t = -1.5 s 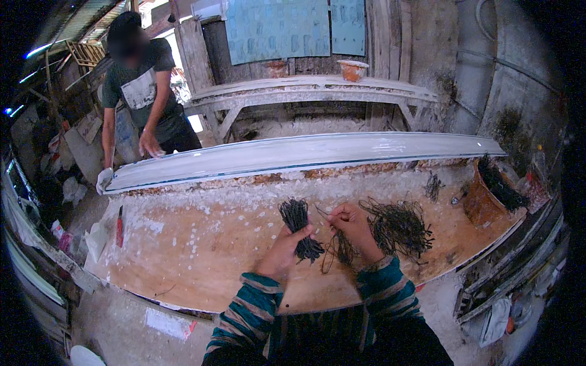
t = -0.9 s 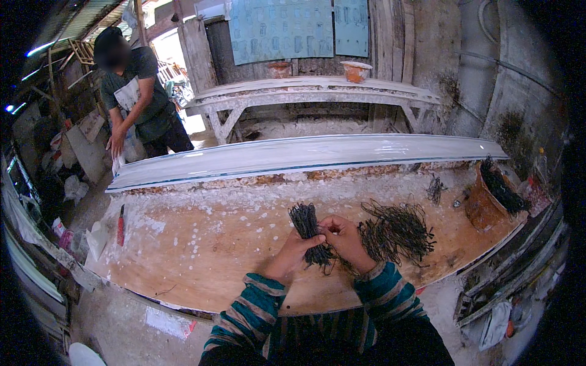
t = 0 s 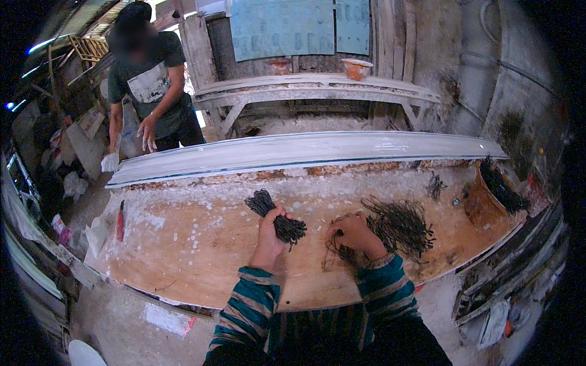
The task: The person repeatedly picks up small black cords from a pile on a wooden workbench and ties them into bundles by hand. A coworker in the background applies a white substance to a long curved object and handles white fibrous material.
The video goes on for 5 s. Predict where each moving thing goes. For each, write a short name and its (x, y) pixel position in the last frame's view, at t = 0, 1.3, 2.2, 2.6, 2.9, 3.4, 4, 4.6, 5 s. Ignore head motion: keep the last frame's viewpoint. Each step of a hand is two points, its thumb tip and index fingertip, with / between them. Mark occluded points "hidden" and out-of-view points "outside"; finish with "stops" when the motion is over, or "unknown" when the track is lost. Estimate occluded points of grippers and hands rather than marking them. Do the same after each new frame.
bundle of black cords: (276, 218) (292, 224) (294, 223) (298, 223) (298, 223) (295, 223) (281, 220) (295, 224) (297, 227)
black cord loop: hidden hidden hidden hidden hidden hidden hidden (335, 205) (307, 215)
left hand: (279, 208)/(277, 207) (301, 217)/(297, 216) (292, 211)/(299, 215) (292, 213)/(304, 215) (290, 221)/(302, 212) (304, 219)/(303, 214) (287, 213)/(284, 207) (300, 218)/(302, 214) (301, 218)/(307, 220)
right hand: (338, 236)/(332, 234) (319, 225)/(320, 221) (314, 233)/(315, 231) (318, 228)/(318, 225) (318, 227)/(317, 224) (311, 234)/(310, 233) (334, 243)/(335, 236) (335, 202)/(336, 204) (307, 208)/(310, 214)

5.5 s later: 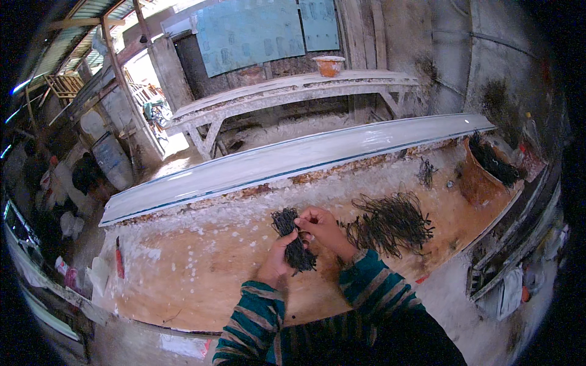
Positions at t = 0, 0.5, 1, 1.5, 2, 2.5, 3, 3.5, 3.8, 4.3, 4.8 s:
bundle of black cords: (293, 240) (294, 241) (295, 242) (287, 237) (283, 235) (263, 231) (224, 232) (237, 230) (243, 231) (265, 233) (272, 233)
small clump of black cord loops: (342, 253) (342, 253) (342, 253) (342, 253) (341, 247) (313, 240) (303, 246) (305, 253) stops
black cord loop: hidden hidden hidden hidden hidden hidden hidden (292, 231) (294, 227) (295, 226) (276, 220)
left hand: (293, 230)/(302, 231) (303, 234)/(301, 233) (304, 237)/(302, 234) (293, 231)/(293, 229) (288, 228)/(287, 224) (264, 222)/(264, 218) (220, 223)/(219, 221) (234, 221)/(234, 220) (241, 222)/(242, 221) (268, 225)/(268, 222) (273, 227)/(274, 222)
right hand: (297, 221)/(301, 226) (298, 221)/(302, 225) (299, 220)/(304, 224) (325, 226)/(329, 218) (321, 223)/(322, 216) (315, 206)/(313, 208) (313, 229)/(316, 224) (313, 235)/(309, 232) (314, 230)/(314, 228) (303, 221)/(305, 219) (290, 236)/(291, 234)

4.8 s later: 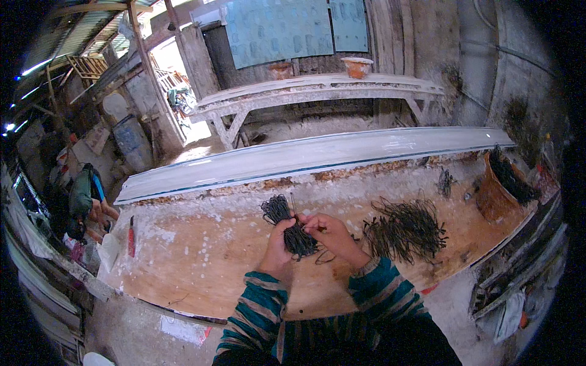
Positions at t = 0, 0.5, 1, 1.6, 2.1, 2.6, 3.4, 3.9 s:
bundle of black cords: (289, 226) (274, 224) (270, 224) (292, 228) (292, 228) (283, 225) (265, 221) (295, 228)
black cord loop: hidden (312, 223) (310, 235) (303, 209) (301, 217) (300, 221) hidden hidden
left hand: (292, 220)/(293, 216) (276, 215)/(278, 200) (271, 212)/(273, 206) (297, 217)/(299, 219) (296, 216)/(299, 214) (288, 214)/(287, 211) (264, 211)/(266, 205) (300, 219)/(301, 217)
right hand: (307, 231)/(308, 229) (323, 230)/(324, 224) (328, 234)/(327, 231) (315, 219)/(317, 218) (311, 226)/(313, 224) (312, 223)/(312, 218) (326, 224)/(324, 222) (314, 222)/(313, 217)

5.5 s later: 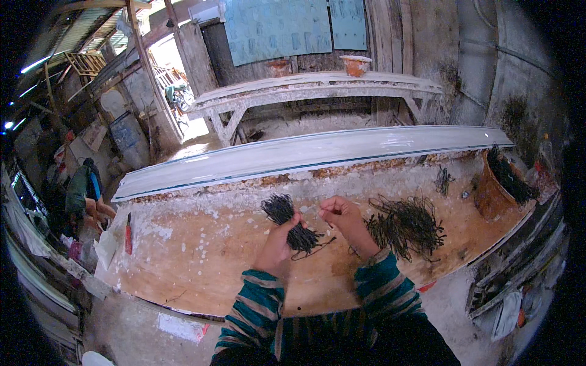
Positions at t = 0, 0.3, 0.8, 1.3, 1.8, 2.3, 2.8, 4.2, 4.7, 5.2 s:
bundle of black cords: (291, 225) (296, 222) (297, 223) (266, 213) (259, 213) (290, 220) (288, 219) (270, 215) (276, 217) (287, 220)
black cord loop: (326, 218) (302, 205) (304, 219) hidden hidden hidden hidden hidden hidden hidden
black cord loop: (313, 250) (313, 250) (313, 250) (313, 250) (328, 224) (303, 211) (304, 219) hidden hidden hidden
black cord loop: hidden hidden hidden hidden hidden hidden hidden hidden (321, 203) (301, 219)
left hand: (294, 214)/(295, 212) (300, 213)/(302, 212) (301, 213)/(302, 211) (267, 201)/(266, 201) (258, 200)/(258, 202) (294, 210)/(296, 208) (293, 211)/(291, 208) (273, 205)/(270, 200) (279, 207)/(277, 204) (291, 210)/(290, 207)
right hand: (320, 214)/(321, 210) (309, 221)/(309, 217) (307, 225)/(308, 222) (326, 234)/(323, 231) (329, 226)/(330, 221) (307, 220)/(309, 217) (311, 225)/(309, 221) (335, 219)/(336, 217) (342, 196)/(342, 190) (313, 218)/(311, 214)

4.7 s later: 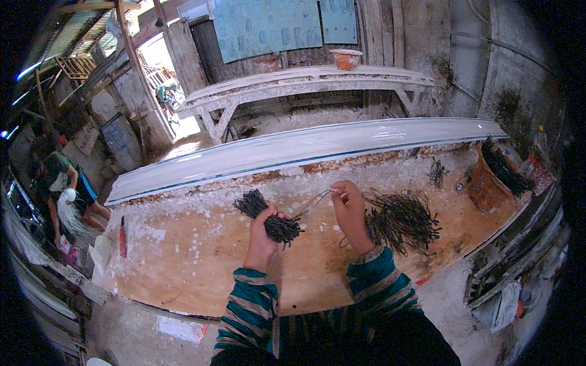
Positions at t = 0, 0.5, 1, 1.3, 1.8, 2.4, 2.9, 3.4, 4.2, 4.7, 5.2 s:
bundle of black cords: (268, 218) (279, 220) (279, 219) (270, 217) (262, 216) (285, 221) (296, 225) (285, 223) (263, 214) (255, 212) (260, 215)
small tangle of black cords: hidden hidden hidden hidden (351, 240) (334, 242) (334, 242) (334, 242) (321, 245) (311, 253) (313, 248)
black cord loop: (313, 202) (293, 219) (292, 221) hidden hidden hidden hidden hidden hidden hidden hidden
black cord loop: hidden hidden hidden hidden hidden (314, 208) (303, 213) (296, 219) hidden hidden hidden
left hand: (271, 207)/(269, 205) (283, 211)/(282, 207) (288, 212)/(283, 203) (275, 208)/(272, 204) (265, 205)/(263, 202) (295, 214)/(292, 207) (309, 227)/(305, 214) (294, 222)/(292, 212) (268, 206)/(265, 200) (258, 204)/(254, 198) (265, 207)/(261, 198)
right hand: (334, 195)/(334, 189) (306, 218)/(304, 214) (302, 225)/(298, 221) (307, 223)/(303, 220) (347, 228)/(350, 226) (313, 212)/(317, 212) (306, 221)/(307, 220) (304, 219)/(304, 215) (326, 256)/(319, 230) (313, 258)/(302, 256) (323, 225)/(318, 216)

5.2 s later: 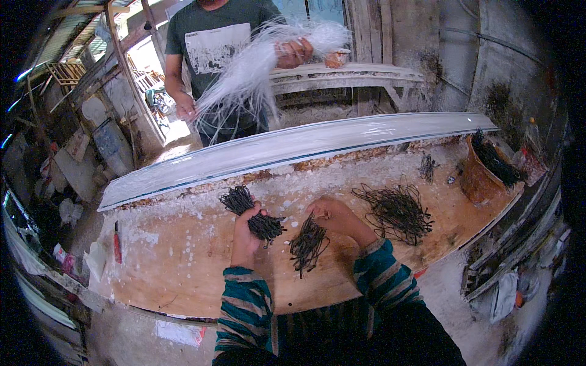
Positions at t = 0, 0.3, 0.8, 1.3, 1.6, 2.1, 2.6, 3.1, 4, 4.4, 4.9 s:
bundle of black cords: (252, 215) (253, 214) (232, 210) (224, 212) (241, 212) (263, 221) (266, 222) (281, 228) (284, 228) (278, 226) (261, 221)
black cord loop: hidden hidden hidden hidden hidden (318, 212) (328, 196) (319, 208) (298, 221) (290, 227) hidden
left hand: (257, 206)/(253, 198) (257, 206)/(252, 198) (232, 203)/(228, 197) (223, 204)/(218, 195) (243, 205)/(240, 195) (270, 217)/(274, 211) (272, 217)/(276, 217) (289, 224)/(292, 227) (289, 222)/(296, 222) (286, 220)/(292, 226) (264, 211)/(273, 214)
right hand: (316, 222)/(310, 214) (302, 249)/(302, 245) (296, 232)/(295, 231) (316, 208)/(314, 200) (315, 214)/(314, 203) (319, 211)/(320, 206) (341, 184)/(338, 181) (326, 196)/(322, 193) (306, 213)/(302, 207) (300, 232)/(299, 227) (310, 223)/(307, 218)

